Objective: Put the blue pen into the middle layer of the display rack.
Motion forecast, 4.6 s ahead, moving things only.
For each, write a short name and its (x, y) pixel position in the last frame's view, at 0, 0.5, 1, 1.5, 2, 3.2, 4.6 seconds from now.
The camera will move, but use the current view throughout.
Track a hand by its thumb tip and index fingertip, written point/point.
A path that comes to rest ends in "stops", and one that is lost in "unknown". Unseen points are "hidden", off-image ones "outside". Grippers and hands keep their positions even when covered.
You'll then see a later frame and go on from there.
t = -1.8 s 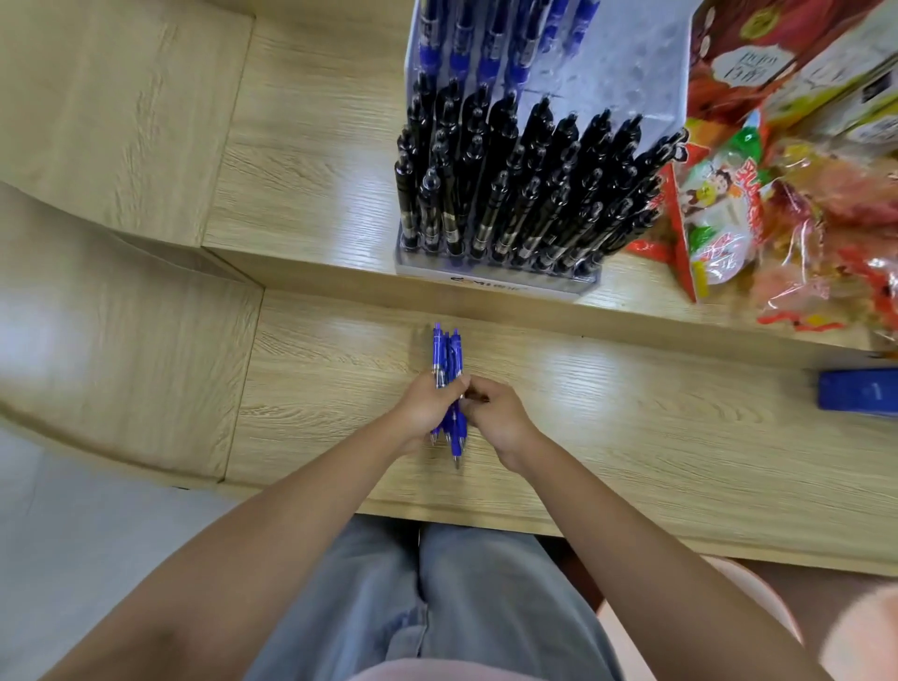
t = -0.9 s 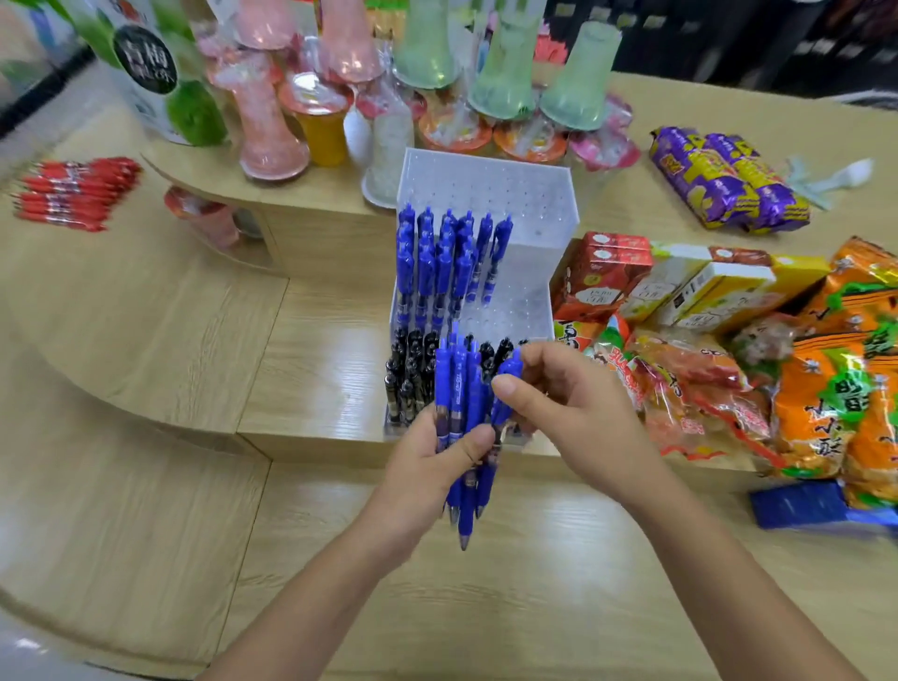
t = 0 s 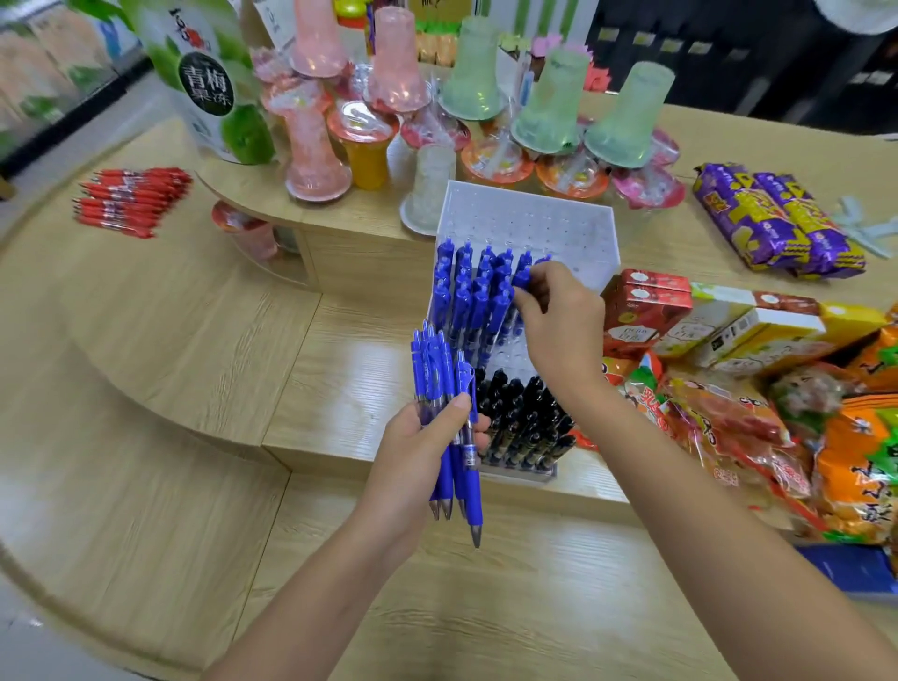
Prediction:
bunch of blue pens: (446, 424) (463, 413) (447, 401) (424, 397) (467, 410) (449, 415) (467, 410)
blue pen: (469, 452) (490, 441) (543, 303) (513, 317) hidden hidden hidden
blue pen: hidden hidden hidden (441, 402) (502, 428) (513, 334) hidden
blue pen: hidden hidden hidden hidden hidden (465, 428) (555, 271)
left hand: (467, 393)/(477, 403) (495, 395)/(502, 393) (481, 385)/(479, 387) (455, 384)/(458, 377) (507, 406)/(511, 399) (471, 402)/(484, 398) (476, 390)/(502, 392)
right hand: (516, 287)/(526, 281) (487, 363)/(490, 364) (561, 261)/(567, 260) (514, 299)/(533, 285) (494, 355)/(498, 363) (534, 312)/(536, 317) (576, 237)/(580, 231)

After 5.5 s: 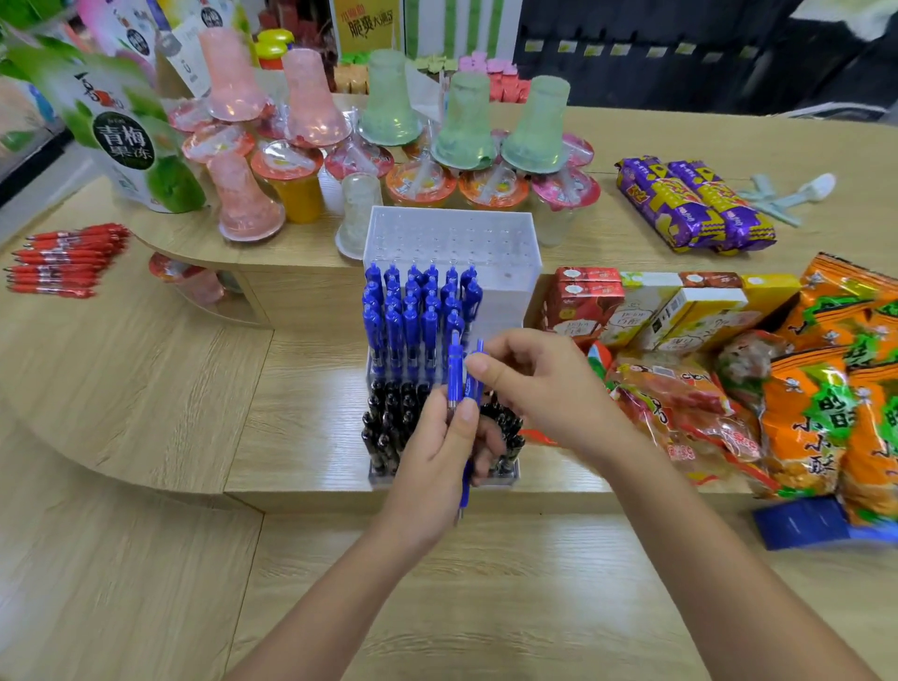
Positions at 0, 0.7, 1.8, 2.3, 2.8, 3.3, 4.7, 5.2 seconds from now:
bunch of blue pens: (456, 414) (473, 325) (468, 335) (472, 342) (474, 340) (471, 348) hidden hidden
blue pen: (471, 421) (501, 285) (488, 298) (479, 302) (470, 310) hidden hidden hidden
left hand: (473, 396)/(492, 405) (489, 332)/(475, 310) (483, 329)/(467, 333) (488, 334)/(465, 317) (486, 328)/(468, 333) (484, 316)/(469, 342) outside outside
right hand: (469, 357)/(476, 371) (511, 260)/(509, 268) (490, 277)/(491, 288) (476, 303)/(477, 288) (476, 311)/(472, 297) (480, 307)/(478, 295) outside outside

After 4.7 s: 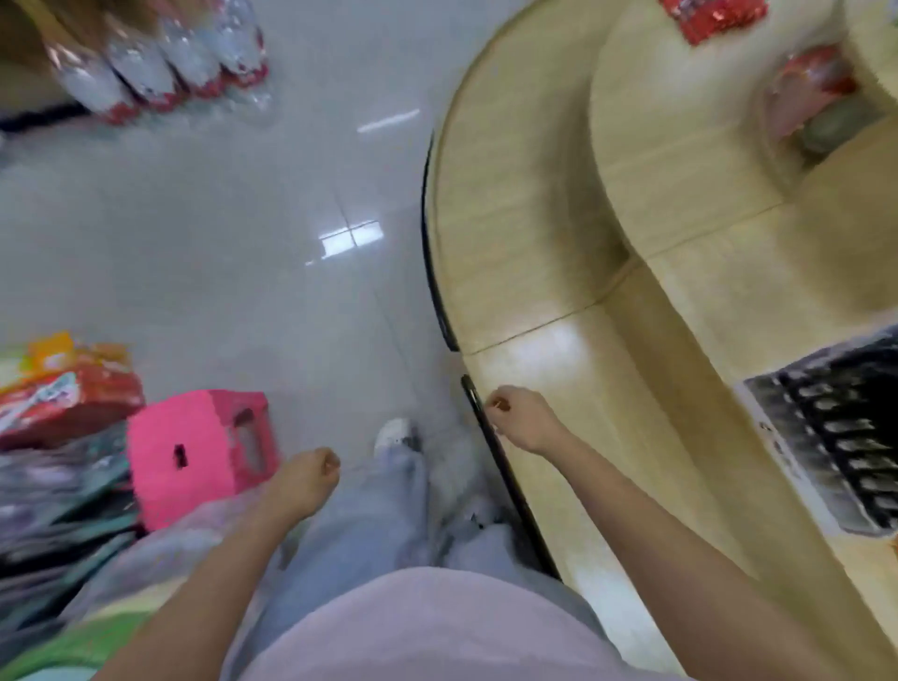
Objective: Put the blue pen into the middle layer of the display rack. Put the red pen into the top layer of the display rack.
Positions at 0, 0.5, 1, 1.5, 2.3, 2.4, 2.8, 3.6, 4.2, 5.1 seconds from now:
small bunch of red pens: (716, 14) (716, 14) (716, 14) (716, 14) (716, 14) (716, 14) (716, 14) (683, 17) (675, 28) (669, 34)
left hand: (334, 470)/(338, 470) (223, 371)/(224, 380) (259, 161)/(265, 169) (262, 58)/(269, 65) outside outside outside outside outside (686, 5)/outside
right hand: (490, 411)/(488, 413) (399, 312)/(401, 316) (408, 213)/(407, 222) (376, 16)/(378, 26) (489, 9)/(486, 18) outside outside outside/(681, 31) (702, 2)/(687, 39) (684, 15)/(678, 37)

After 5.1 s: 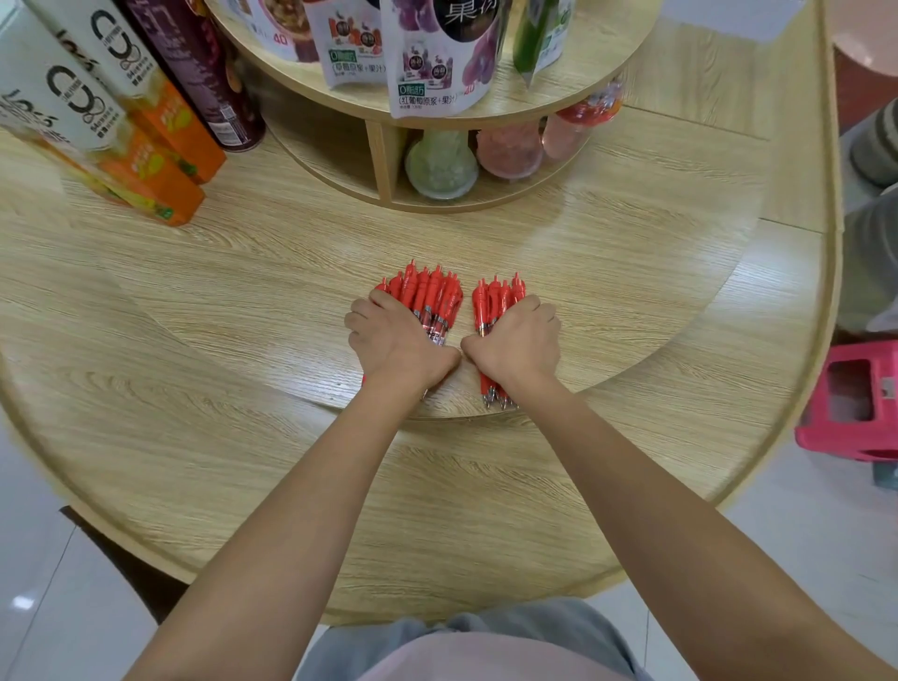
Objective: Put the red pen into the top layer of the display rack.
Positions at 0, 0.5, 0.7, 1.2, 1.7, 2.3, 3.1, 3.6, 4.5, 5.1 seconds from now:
large bunch of red pens: (417, 323) (408, 318) (402, 312) (424, 304) (426, 314) (583, 537) outside outside outside outside
small bunch of red pens: (497, 337) (488, 324) (495, 320) (499, 305) (494, 304) (616, 537) outside outside outside (736, 44)
left hand: (450, 352)/(369, 297) (413, 337)/(384, 307) (413, 325)/(387, 305) (451, 315)/(421, 291) (448, 324)/(425, 299) (601, 586)/(614, 564) outside outside outside outside
right hand: (476, 337)/(526, 307) (488, 331)/(503, 312) (491, 326)/(507, 312) (467, 305)/(491, 280) (468, 318)/(482, 307) (622, 602)/(649, 609) outside outside outside outside

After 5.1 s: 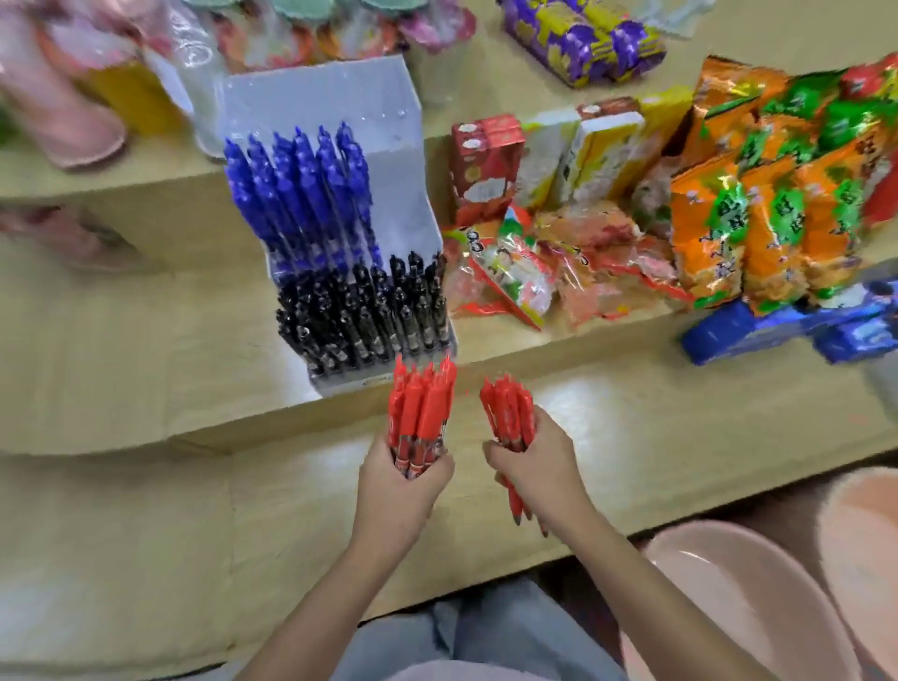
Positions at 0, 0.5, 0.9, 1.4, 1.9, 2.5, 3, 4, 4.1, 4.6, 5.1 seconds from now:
large bunch of red pens: (418, 428) (360, 485) (363, 481) (381, 452) (392, 340) (279, 232) (228, 234) (231, 228) (234, 225) (216, 236) (228, 233)
small bunch of red pens: (514, 433) (453, 441) (460, 452) (452, 453) stops
red pen: hidden hidden hidden hidden (431, 315) (348, 31) (181, 39) (181, 59) stops
red pen: hidden hidden hidden hidden hidden hidden (264, 202) (257, 173) (261, 169) (211, 1) (226, 66)
left hand: (447, 456)/(431, 447) (394, 498)/(375, 485) (395, 494)/(376, 483) (417, 465)/(398, 460) (447, 371)/(423, 340) (339, 244)/(314, 238) (271, 237)/(262, 233) (287, 217)/(272, 229) (290, 217)/(277, 228) (265, 234)/(270, 238) (275, 240)/(275, 236)
right hand: (489, 449)/(499, 436) (435, 443)/(445, 427) (423, 455)/(452, 420) (449, 430)/(449, 411) (422, 275)/(413, 268) outside outside (203, 120)/(219, 129) (215, 89)/(222, 90) outside (194, 25)/(200, 15)

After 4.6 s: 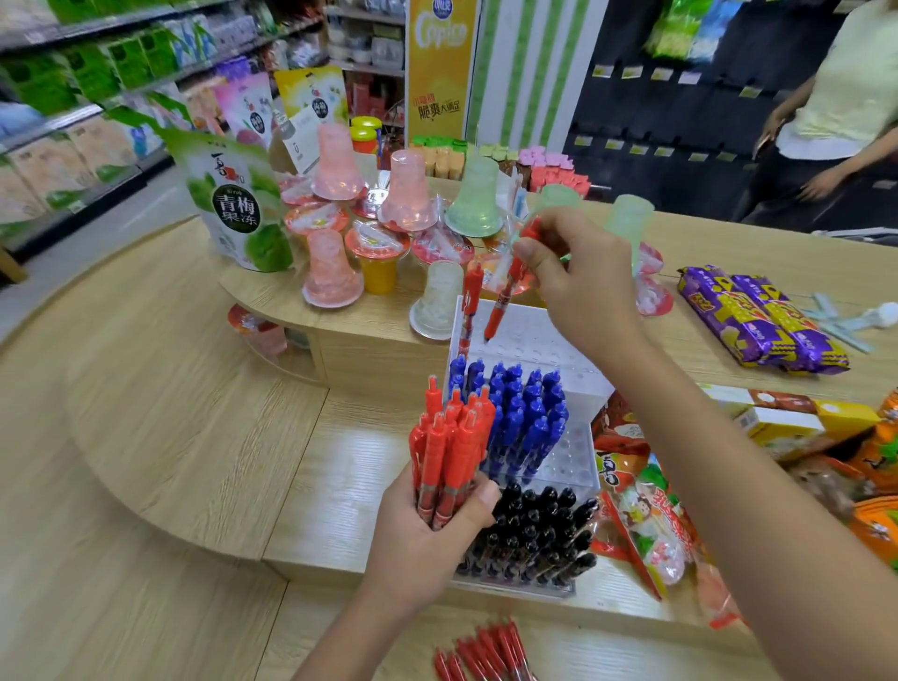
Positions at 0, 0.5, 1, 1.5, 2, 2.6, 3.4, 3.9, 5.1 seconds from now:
large bunch of red pens: (448, 466) (449, 455) (468, 450) (473, 463) (466, 461) (482, 467) (471, 462) (471, 439) (500, 442)
red pen: (509, 285) (489, 314) stops
red pen: hidden (483, 439) (508, 432) (576, 299) (508, 315) stops
red pen: hidden hidden hidden hidden hidden (518, 446) (562, 285) (526, 318) (545, 327)
left hand: (495, 490)/(486, 478) (484, 475)/(488, 475) (527, 477)/(507, 458) (517, 489)/(503, 476) (510, 482)/(493, 486) (537, 490)/(519, 491) (522, 490)/(503, 482) (523, 463)/(501, 459) (563, 470)/(545, 472)
right hand: (522, 237)/(523, 241) (485, 290)/(491, 284) (523, 397)/(514, 400) (605, 241)/(607, 247) (512, 284)/(521, 284) (525, 393)/(503, 403) (599, 222)/(583, 229) (538, 270)/(531, 271) (524, 434)/(527, 416)

